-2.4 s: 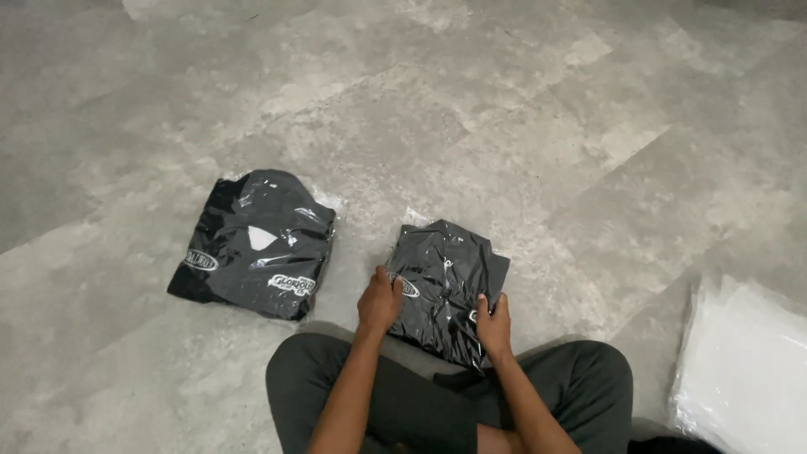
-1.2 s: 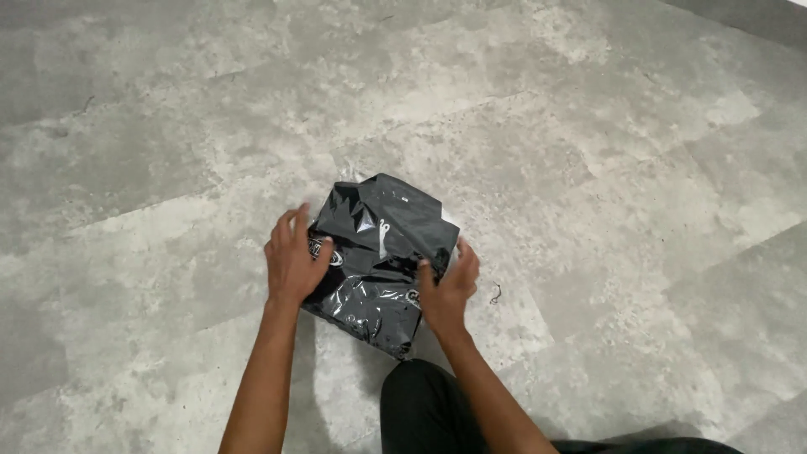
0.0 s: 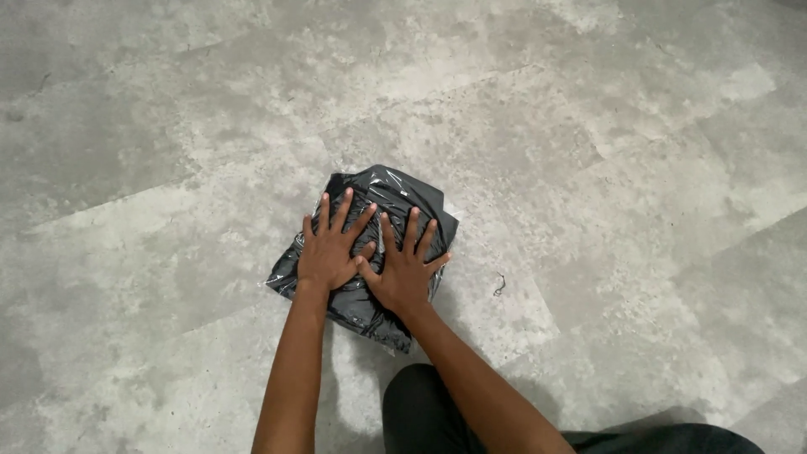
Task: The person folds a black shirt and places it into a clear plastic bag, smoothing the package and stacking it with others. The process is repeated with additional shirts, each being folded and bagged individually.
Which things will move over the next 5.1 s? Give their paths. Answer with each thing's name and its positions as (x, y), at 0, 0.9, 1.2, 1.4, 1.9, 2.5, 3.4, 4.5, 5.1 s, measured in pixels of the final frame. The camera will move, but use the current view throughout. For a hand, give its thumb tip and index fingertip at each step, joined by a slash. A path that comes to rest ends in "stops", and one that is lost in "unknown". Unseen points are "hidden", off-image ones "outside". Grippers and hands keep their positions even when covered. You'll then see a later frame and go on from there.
folded black collared shirt: hidden hidden outside outside outside outside outside outside (603, 308)
left hand: (375, 244)/(375, 206) (379, 248)/(371, 210) (486, 314)/(489, 273) (618, 394)/(634, 362) outside outside outside (756, 444)/(732, 367) (563, 291)/(539, 251)
right hand: (357, 257)/(385, 214) (421, 297)/(427, 256) (528, 348)/(535, 309) (630, 409)/(645, 368) outside outside outside outside (627, 313)/(628, 311)

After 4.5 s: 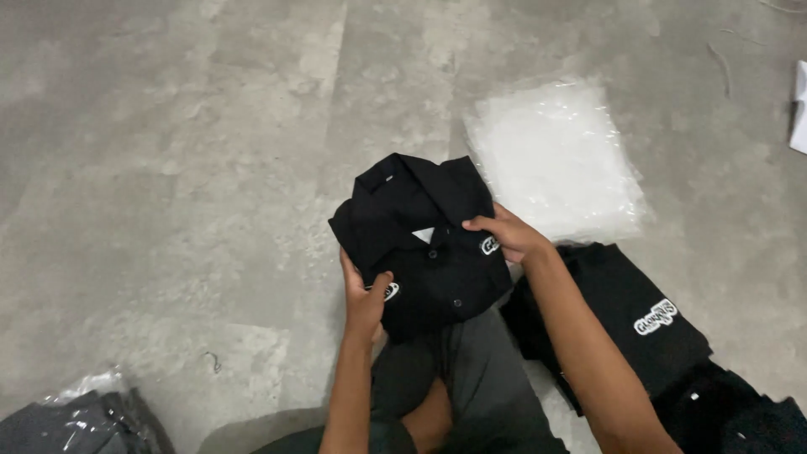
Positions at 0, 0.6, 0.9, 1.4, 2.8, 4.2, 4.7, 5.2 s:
folded black collared shirt: (422, 248) (287, 271) (292, 275) (299, 279) (293, 275) stops
clear plastic bag: hidden hidden hidden hidden (550, 164) (307, 269) (279, 300) (254, 325)
left hand: (391, 272)/(344, 236) (253, 293)/(214, 284) (258, 294)/(226, 286) (266, 300)/(232, 292) (510, 248)/(509, 217) (223, 291)/(207, 283) (198, 337)/(187, 329) (237, 327)/(219, 310)
right hand: (465, 226)/(462, 207) (316, 242)/(326, 232) (308, 237)/(334, 227) (321, 239)/(332, 233) (522, 197)/(527, 196) (363, 225)/(378, 206) (328, 254)/(338, 235) (297, 298)/(319, 238)

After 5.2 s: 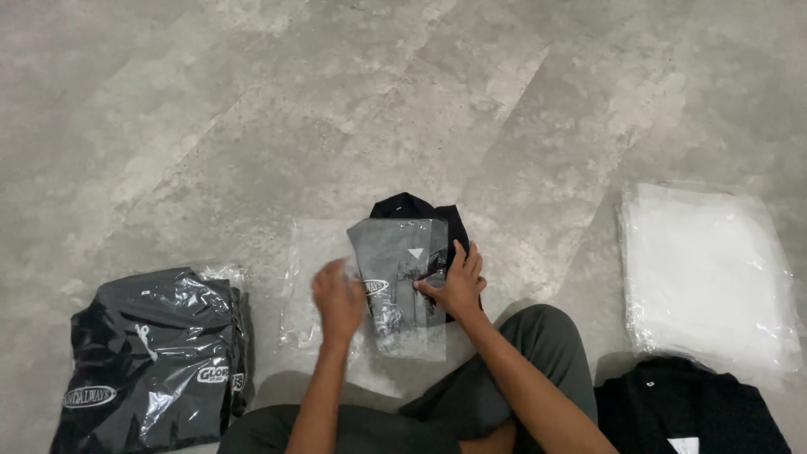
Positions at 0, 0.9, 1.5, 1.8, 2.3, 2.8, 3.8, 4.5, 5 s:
folded black collared shirt: (411, 262) (436, 254) (487, 236) (499, 244) (496, 246) (495, 244) (498, 257) stops
clear plastic bag: (363, 288) (327, 288) (324, 289) (321, 286) (339, 269) (350, 250) (351, 264) stops
left hand: (355, 283)/(347, 261) (381, 298)/(365, 270) (378, 303)/(357, 275) (376, 303)/(356, 275) (391, 294)/(383, 270) (461, 274)/(436, 244) (441, 262)/(439, 235) (467, 276)/(434, 240) (469, 278)/(433, 242)
right hand: (416, 283)/(456, 240) (456, 250)/(463, 238) (519, 229)/(510, 233) (546, 247)/(558, 225) (528, 257)/(537, 234) (512, 267)/(500, 256) (502, 307)/(499, 297) (492, 242)/(498, 233) (468, 238)/(475, 202)

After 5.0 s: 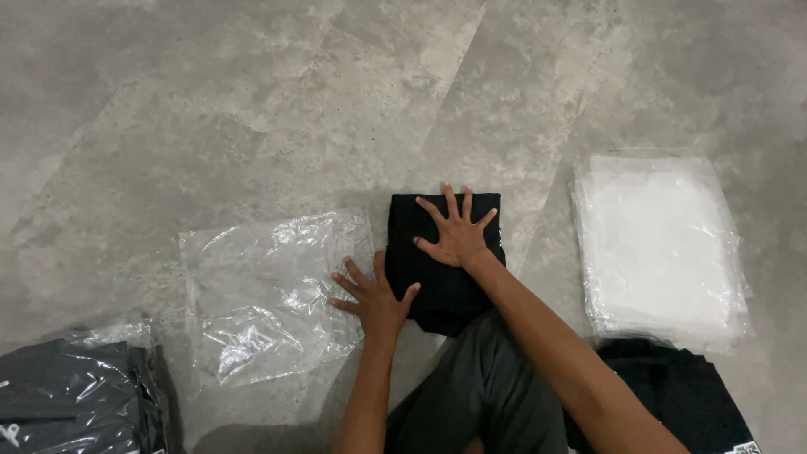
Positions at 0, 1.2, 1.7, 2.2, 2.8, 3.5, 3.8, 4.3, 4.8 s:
folded black collared shirt: (445, 260) (444, 255) (428, 249) (416, 252) (413, 254) (423, 250) (423, 249) (421, 247) (438, 227)
clear plastic bag: (277, 296) (277, 296) (277, 296) (277, 296) (275, 287) (273, 285) (275, 276) (272, 274) (292, 264)
left hand: (420, 286)/(375, 252) (420, 285)/(379, 257) (420, 283)/(379, 258) (402, 306)/(376, 258) (317, 316)/(312, 297) (323, 324)/(316, 304) (317, 323)/(311, 301) (313, 323)/(305, 303) (330, 323)/(309, 302)
right hand: (414, 242)/(417, 200) (457, 254)/(485, 242) (451, 249)/(474, 207) (391, 290)/(429, 222) (382, 289)/(422, 226) (421, 287)/(426, 225) (420, 287)/(431, 221) (423, 290)/(438, 213) (428, 247)/(470, 189)

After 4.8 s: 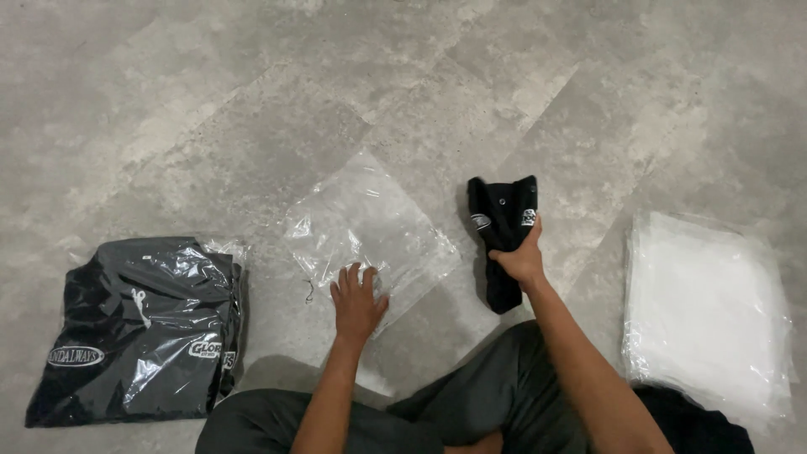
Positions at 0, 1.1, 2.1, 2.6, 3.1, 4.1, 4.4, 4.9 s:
folded black collared shirt: (503, 237) (407, 302) (403, 275) (396, 263) (393, 260) (389, 258) (385, 257) (359, 228)
clear plastic bag: (368, 237) (346, 219) (369, 221) (368, 234) (370, 229) (365, 211) (361, 211) (339, 209)
left hand: (385, 298)/(373, 274) (351, 256)/(355, 258) (392, 265)/(395, 258) (395, 310)/(350, 313) (392, 302)/(383, 297) (369, 276)/(362, 281) (365, 280)/(367, 282) (368, 283)/(371, 282)
right hand: (490, 252)/(540, 211) (422, 336)/(438, 267) (410, 297)/(430, 248) (402, 291)/(427, 243) (398, 285)/(423, 240) (393, 281)/(419, 235) (389, 280)/(416, 233) (361, 250)/(382, 226)

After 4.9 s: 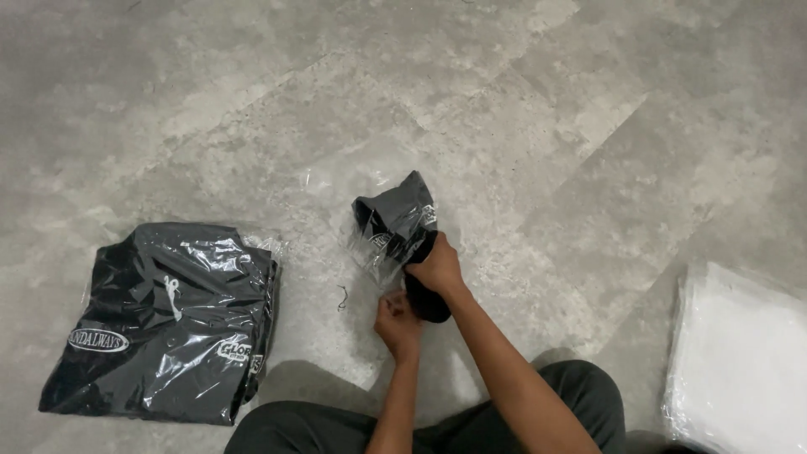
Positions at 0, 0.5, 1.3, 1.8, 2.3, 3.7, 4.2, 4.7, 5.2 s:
folded black collared shirt: (403, 240) (451, 245) (425, 203) (428, 210) (426, 205) (430, 230) stops
clear plastic bag: (381, 214) (436, 219) (425, 214) (430, 222) (425, 220) (435, 243) stops
left hand: (402, 297)/(405, 295) (444, 311)/(444, 311) (441, 306)/(442, 307) (442, 305)/(443, 308) (435, 309)/(436, 316) (368, 331)/(354, 317) (375, 322)/(381, 322) (373, 326)/(379, 311) (382, 305)/(380, 306)
right hand: (403, 263)/(426, 239) (454, 268)/(479, 244) (410, 218)/(431, 179) (455, 243)/(464, 214) (389, 257)/(421, 201) (509, 329)/(509, 311) (504, 306)/(506, 305) (507, 320)/(510, 324) (512, 294)/(507, 295)

